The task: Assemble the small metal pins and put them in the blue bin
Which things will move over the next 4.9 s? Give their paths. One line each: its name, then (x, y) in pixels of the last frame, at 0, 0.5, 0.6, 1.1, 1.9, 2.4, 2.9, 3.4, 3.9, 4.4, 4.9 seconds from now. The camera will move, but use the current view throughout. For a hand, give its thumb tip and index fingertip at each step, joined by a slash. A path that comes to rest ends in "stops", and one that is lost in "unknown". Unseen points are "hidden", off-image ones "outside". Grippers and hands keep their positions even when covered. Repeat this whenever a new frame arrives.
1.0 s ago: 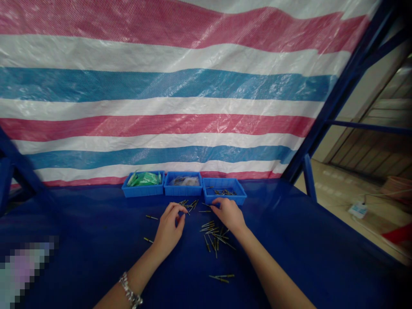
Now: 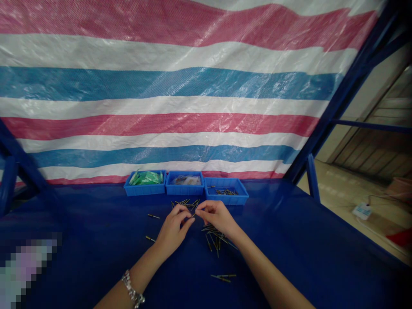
small metal pin: (198, 212) (217, 193) (217, 193) hidden hidden hidden hidden hidden hidden hidden hidden
left hand: (193, 219)/(193, 220) (192, 216)/(193, 218) (192, 215)/(193, 217) (188, 217)/(192, 215) (187, 219)/(189, 218) (183, 218)/(187, 217) (183, 217)/(186, 216) (184, 219)/(186, 215) (181, 218)/(184, 215) (156, 210)/(161, 205) (151, 218)/(153, 219)
right hand: (196, 211)/(196, 213) (220, 197)/(220, 196) (219, 198)/(219, 198) (196, 209)/(195, 214) (193, 212)/(196, 217) (191, 217)/(192, 218) (191, 217)/(193, 217) (200, 205)/(199, 207) (240, 187)/(241, 187) (240, 189)/(240, 187) (239, 189)/(239, 190)

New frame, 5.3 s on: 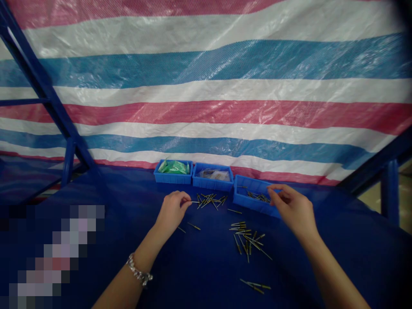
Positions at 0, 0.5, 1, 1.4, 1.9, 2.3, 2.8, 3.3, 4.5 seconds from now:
small metal pin: (192, 202) (202, 206) (214, 212) (214, 215) (215, 210) stops
left hand: (190, 203)/(191, 203) (204, 208)/(205, 200) (211, 213)/(212, 204) (212, 220)/(214, 215) (211, 213)/(211, 213) (211, 211)/(213, 209) (208, 211)/(211, 211) stops
right hand: (268, 189)/(266, 191) (225, 210)/(221, 206) (216, 218)/(212, 208) (217, 218)/(212, 214) (221, 212)/(218, 208) (220, 214)/(217, 211) stops

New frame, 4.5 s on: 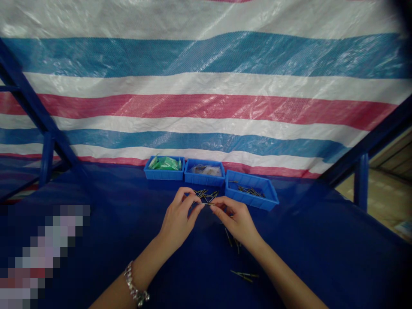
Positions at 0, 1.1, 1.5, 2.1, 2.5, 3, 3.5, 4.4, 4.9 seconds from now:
small metal pin: hidden (192, 221) (203, 212) (205, 207) stops
left hand: (201, 205)/(201, 205) (191, 221)/(193, 221) (201, 214)/(202, 213) (199, 210)/(200, 209) (201, 210)/(200, 210) (200, 207)/(200, 208) (200, 208)/(200, 208) (201, 211)/(202, 211) (201, 211)/(202, 211)
right hand: (213, 207)/(209, 207) (247, 188)/(246, 182) (206, 216)/(202, 215) (211, 209)/(208, 215) (212, 208)/(207, 211) stops

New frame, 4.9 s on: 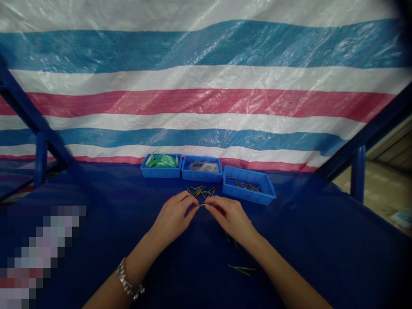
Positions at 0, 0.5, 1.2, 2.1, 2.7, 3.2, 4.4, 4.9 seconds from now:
small metal pin: hidden hidden hidden (169, 221) (167, 221) (182, 210) (197, 204) (199, 205)
left hand: (197, 208)/(198, 208) (199, 209)/(200, 208) (197, 208)/(198, 207) (168, 221)/(172, 215) (163, 221)/(168, 218) (179, 210)/(180, 210) (194, 205)/(197, 203) (194, 204)/(195, 203)
right hand: (208, 207)/(203, 206) (208, 208)/(204, 208) (208, 208)/(205, 207) (253, 181)/(251, 179) (252, 183)/(250, 183) (245, 182)/(243, 179) (205, 209)/(200, 209) (204, 209)/(201, 208)

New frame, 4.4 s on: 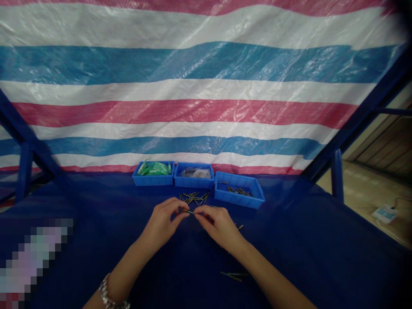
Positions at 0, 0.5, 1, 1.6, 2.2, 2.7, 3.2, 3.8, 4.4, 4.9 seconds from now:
small metal pin: hidden hidden hidden hidden (182, 202) (178, 204) (193, 206) (196, 210) (197, 208) (198, 211)
left hand: (187, 213)/(189, 211) (187, 212)/(188, 211) (191, 215)/(193, 212) (178, 210)/(182, 205) (179, 204)/(180, 203) (173, 204)/(178, 202) (187, 208)/(192, 201) (195, 212)/(196, 204) (196, 211)/(198, 208) (198, 215)/(199, 211)
right hand: (198, 217)/(192, 217) (197, 216)/(193, 216) (199, 211)/(195, 210) (247, 184)/(244, 184) (245, 188)/(241, 190) (250, 187)/(247, 187) (204, 207)/(200, 200) (199, 216)/(192, 215) (198, 211)/(198, 211) (199, 213)/(200, 215)

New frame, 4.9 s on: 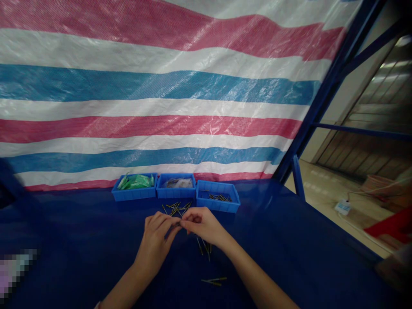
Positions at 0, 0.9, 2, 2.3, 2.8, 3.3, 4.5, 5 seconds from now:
small metal pin: (200, 246) (200, 246) (200, 246) (200, 246) (200, 246) (199, 248) (185, 221) (185, 221)
left hand: (180, 226)/(180, 222) (176, 222)/(176, 219) (177, 221)/(177, 221) (179, 223)/(178, 221) (197, 256)/(198, 247) (193, 250)/(200, 249) (181, 225)/(182, 221) (180, 223)/(181, 223)
right hand: (180, 224)/(181, 226) (185, 218)/(184, 219) (185, 220)/(186, 218) (186, 217)/(186, 216) (220, 191)/(217, 189) (222, 194)/(219, 195) (189, 223)/(188, 224) (188, 221)/(189, 227)

